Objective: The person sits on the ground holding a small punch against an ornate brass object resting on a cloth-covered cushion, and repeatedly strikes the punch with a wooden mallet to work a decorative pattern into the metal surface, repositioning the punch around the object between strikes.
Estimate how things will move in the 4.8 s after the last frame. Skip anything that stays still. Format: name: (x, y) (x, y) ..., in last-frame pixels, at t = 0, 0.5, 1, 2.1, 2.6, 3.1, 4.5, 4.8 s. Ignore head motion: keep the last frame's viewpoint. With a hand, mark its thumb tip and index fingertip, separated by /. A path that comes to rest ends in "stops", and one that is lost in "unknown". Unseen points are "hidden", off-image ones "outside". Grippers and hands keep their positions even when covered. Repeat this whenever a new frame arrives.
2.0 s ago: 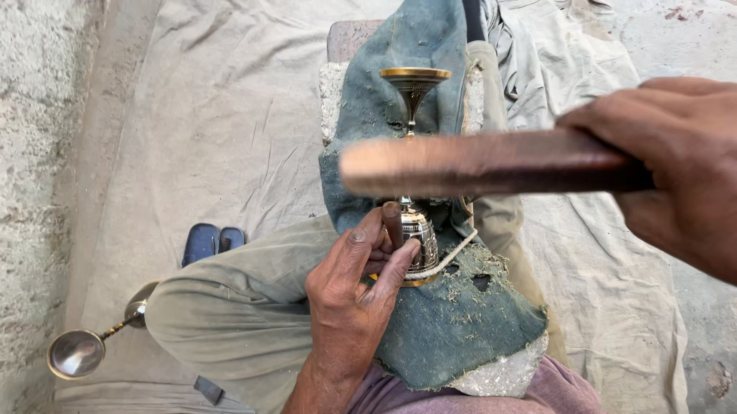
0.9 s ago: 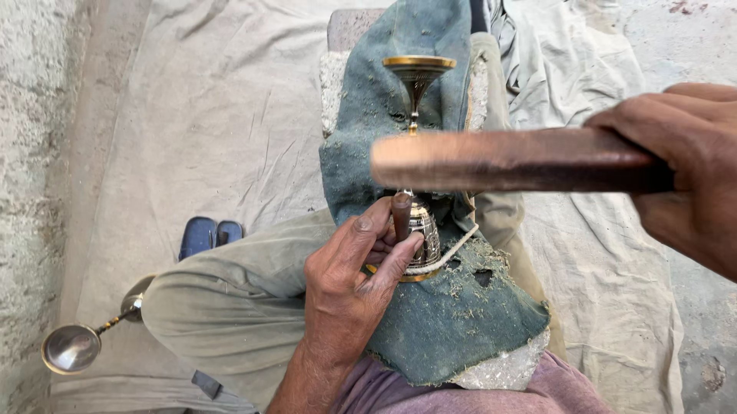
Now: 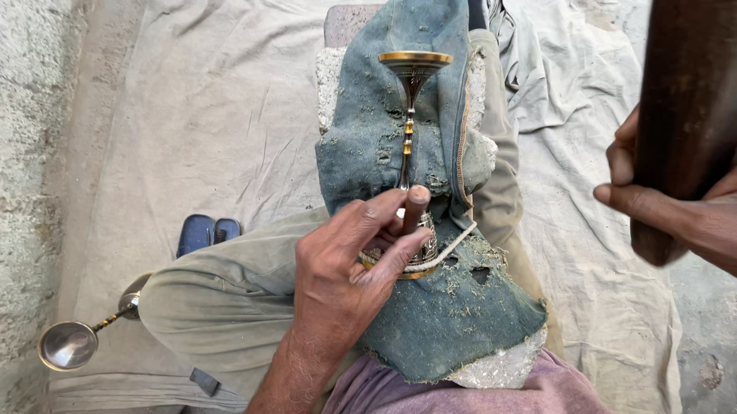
dark wooden mallet stick: (689, 103) (677, 100) (665, 115) (591, 137) (491, 134) (497, 136) (471, 120) (468, 85)
small brown punch: (413, 212) (412, 201) (376, 209) (401, 201) (348, 223) (369, 213) stops
left hand: (422, 237)/(407, 187) (424, 234)/(406, 181) (400, 232)/(375, 184) (414, 229)/(396, 180) (385, 234)/(355, 213) (397, 233)/(362, 203) (395, 230)/(359, 195) (396, 231)/(360, 191)
right hand: (599, 190)/(616, 151) (614, 192)/(623, 167) (628, 166)/(652, 91) (613, 201)/(625, 169) (579, 166)/(537, 86) (553, 133)/(505, 73) (540, 135)/(504, 76) (542, 139)/(507, 91)

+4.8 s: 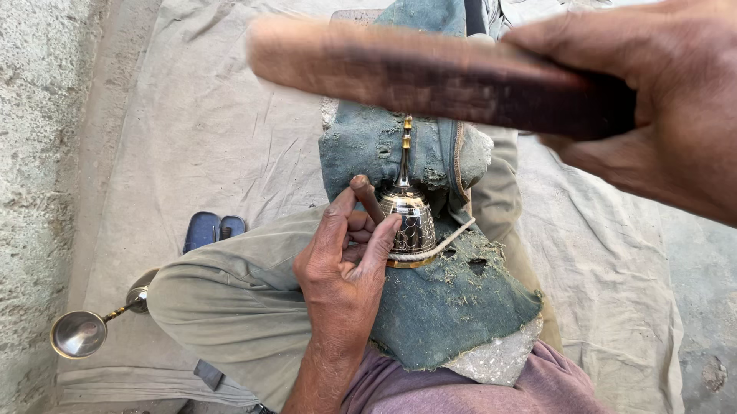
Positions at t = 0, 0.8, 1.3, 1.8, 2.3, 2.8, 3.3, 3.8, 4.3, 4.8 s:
dark wooden mallet stick: (461, 80) (514, 147) (519, 144) (542, 124) (562, 137) (578, 145) (582, 121) (509, 46) (594, 83) (578, 222)
small brown punch: (370, 201) (378, 204) (380, 201) (388, 197) (396, 198) (398, 199) (390, 200) (356, 197) (402, 193) (441, 206)
left hand: (395, 223)/(360, 184) (400, 225)/(369, 180) (400, 227)/(374, 180) (405, 227)/(381, 178) (408, 229)/(390, 176) (408, 230)/(391, 178) (400, 224)/(381, 178) (389, 213)/(361, 195) (413, 221)/(402, 176) (431, 238)/(449, 184)
right hand: (532, 131)/(497, 86) (561, 155)/(534, 102) (574, 165)/(544, 112) (588, 165)/(570, 122) (592, 179)/(594, 145) (591, 186)/(599, 161) (603, 182)/(624, 150) (522, 118)/(512, 88) (601, 162)/(603, 109) (577, 279)/(596, 238)

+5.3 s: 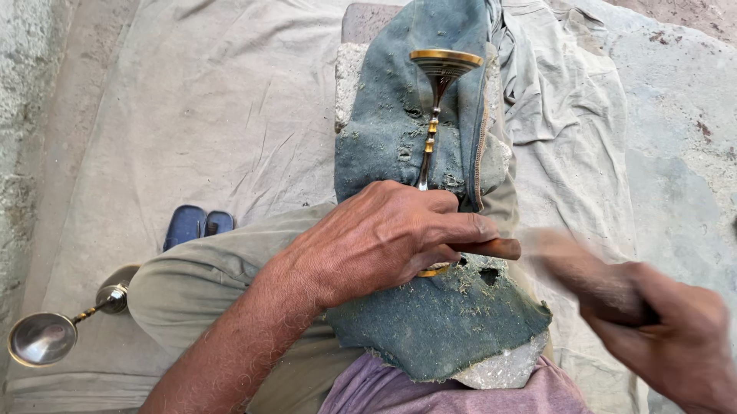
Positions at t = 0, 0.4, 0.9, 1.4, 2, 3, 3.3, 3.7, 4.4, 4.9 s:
dark wooden mallet stick: (593, 279) (674, 306) (613, 264) (598, 272) (663, 259) (575, 257) (661, 246) (577, 258) (580, 255) (603, 194)
small brown punch: (484, 246) (469, 227) (481, 230) (481, 232) (479, 227) (476, 224) (473, 223) (472, 224) (452, 212) (447, 216)
left hand: (459, 263)/(501, 230) (464, 254)/(496, 216) (461, 262)/(500, 220) (461, 260)/(495, 217) (464, 257)/(497, 213) (457, 252)/(485, 203) (458, 251)/(485, 202) (453, 252)/(482, 201) (452, 246)/(469, 193) (452, 245)/(446, 195)
right hand: (583, 305)/(602, 286) (599, 302)/(623, 289) (563, 327)/(585, 301) (573, 318)/(596, 297) (588, 306)/(602, 294) (588, 302)/(596, 283) (582, 306)/(599, 286) (577, 301)/(596, 284) (549, 301)/(567, 284) (580, 269)/(596, 239)

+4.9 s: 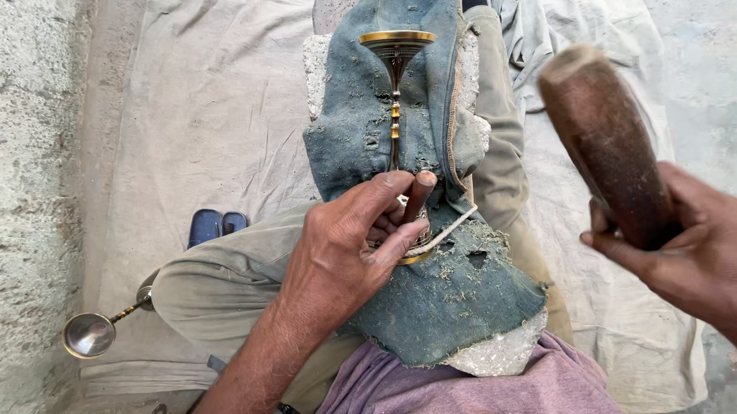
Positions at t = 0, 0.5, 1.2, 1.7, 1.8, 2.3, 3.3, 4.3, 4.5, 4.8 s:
dark wooden mallet stick: (613, 155) (538, 170) (527, 189) (523, 175) (563, 130) (537, 177) (602, 153) (521, 173) (541, 177) (604, 167)
small brown punch: (416, 199) (419, 204) (412, 212) (420, 205) (421, 205) (427, 205) (435, 206) (433, 198) (438, 199) (440, 199)
left hand: (425, 229)/(412, 177) (427, 227)/(418, 184) (423, 227)/(409, 186) (426, 229)/(417, 181) (426, 230)/(418, 181) (432, 227)/(427, 186) (435, 231)/(437, 185) (431, 226)/(428, 175) (433, 228)/(433, 179) (435, 231)/(438, 180)
right hand: (592, 242)/(608, 207) (598, 212)/(591, 174) (605, 204)/(589, 154) (590, 204)/(579, 157) (592, 205)/(589, 158) (591, 203)/(589, 175) (589, 200)/(594, 182) (577, 208)/(583, 174) (584, 219)/(589, 183) (591, 215)/(604, 192)

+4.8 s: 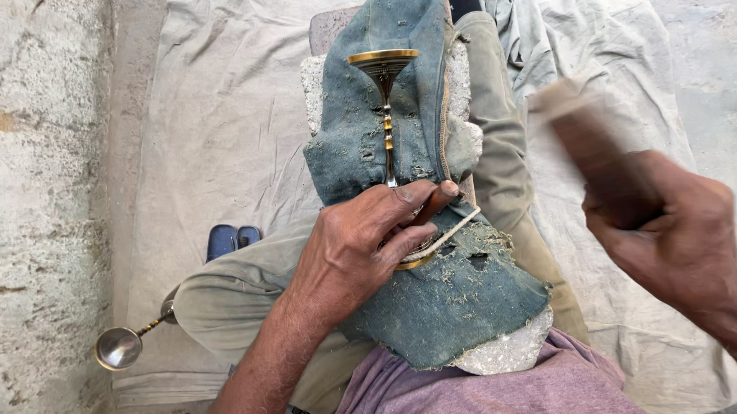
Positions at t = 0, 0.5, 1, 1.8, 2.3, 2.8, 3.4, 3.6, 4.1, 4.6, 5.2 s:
dark wooden mallet stick: (601, 161) (666, 141) (600, 195) (608, 205) (671, 210) (709, 221) (578, 237) (672, 217) (562, 173) (562, 169) (592, 173)
small brown punch: (434, 204) (441, 207) (445, 212) (450, 215) (455, 217) (460, 220) (462, 225) (441, 200) (436, 194) (439, 192) (444, 197)
left hand: (432, 234)/(430, 185) (430, 238)/(438, 189) (435, 240)/(451, 189) (436, 245)/(464, 196) (435, 248)/(460, 197) (437, 249)/(468, 201) (439, 245)/(469, 205) (431, 230)/(446, 179) (431, 221)/(429, 177) (431, 225)/(433, 175) (433, 229)/(448, 176)
right hand: (593, 210)/(604, 186) (589, 218)/(600, 196) (602, 230)/(609, 214) (596, 232)/(608, 217) (595, 241)/(611, 221) (603, 243)/(621, 228) (586, 257)/(603, 240) (590, 253)/(602, 232) (595, 214)/(602, 182) (590, 210)/(601, 187) (593, 220)/(600, 203)

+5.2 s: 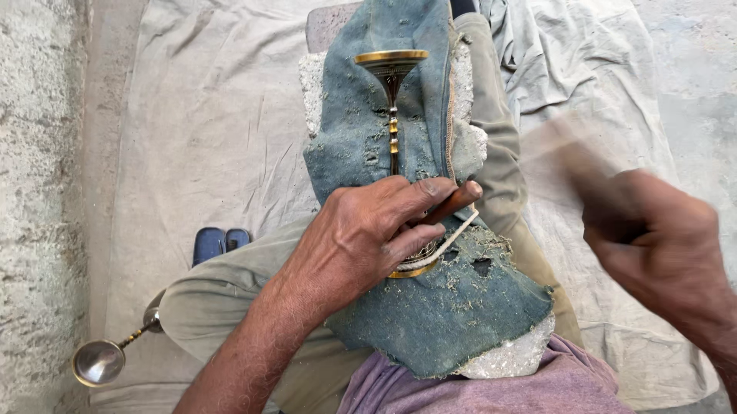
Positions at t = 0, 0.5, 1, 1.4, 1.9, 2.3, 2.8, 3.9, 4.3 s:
dark wooden mallet stick: (590, 178) (563, 203) (585, 209) (573, 221) (574, 225) (688, 226) (656, 231) (618, 230) (638, 236)
small brown punch: (453, 204) (456, 208) (460, 212) (463, 216) (464, 219) (467, 221) (468, 224) (465, 217) hidden
left hand: (441, 236)/(457, 182) (439, 241)/(461, 187) (440, 245)/(461, 190) (442, 246)/(467, 194) (446, 249)/(483, 201) (444, 246)/(485, 198) (444, 248)/(483, 205) (455, 240)/(506, 196) (474, 345)/(469, 302)
right hand: (589, 225)/(597, 208) (586, 231)/(600, 206) (585, 235)/(594, 221) (588, 238)/(603, 220) (582, 243)/(599, 227) (593, 234)/(597, 225) (600, 244)/(612, 225) (574, 253)/(595, 236) (560, 244)/(570, 241)

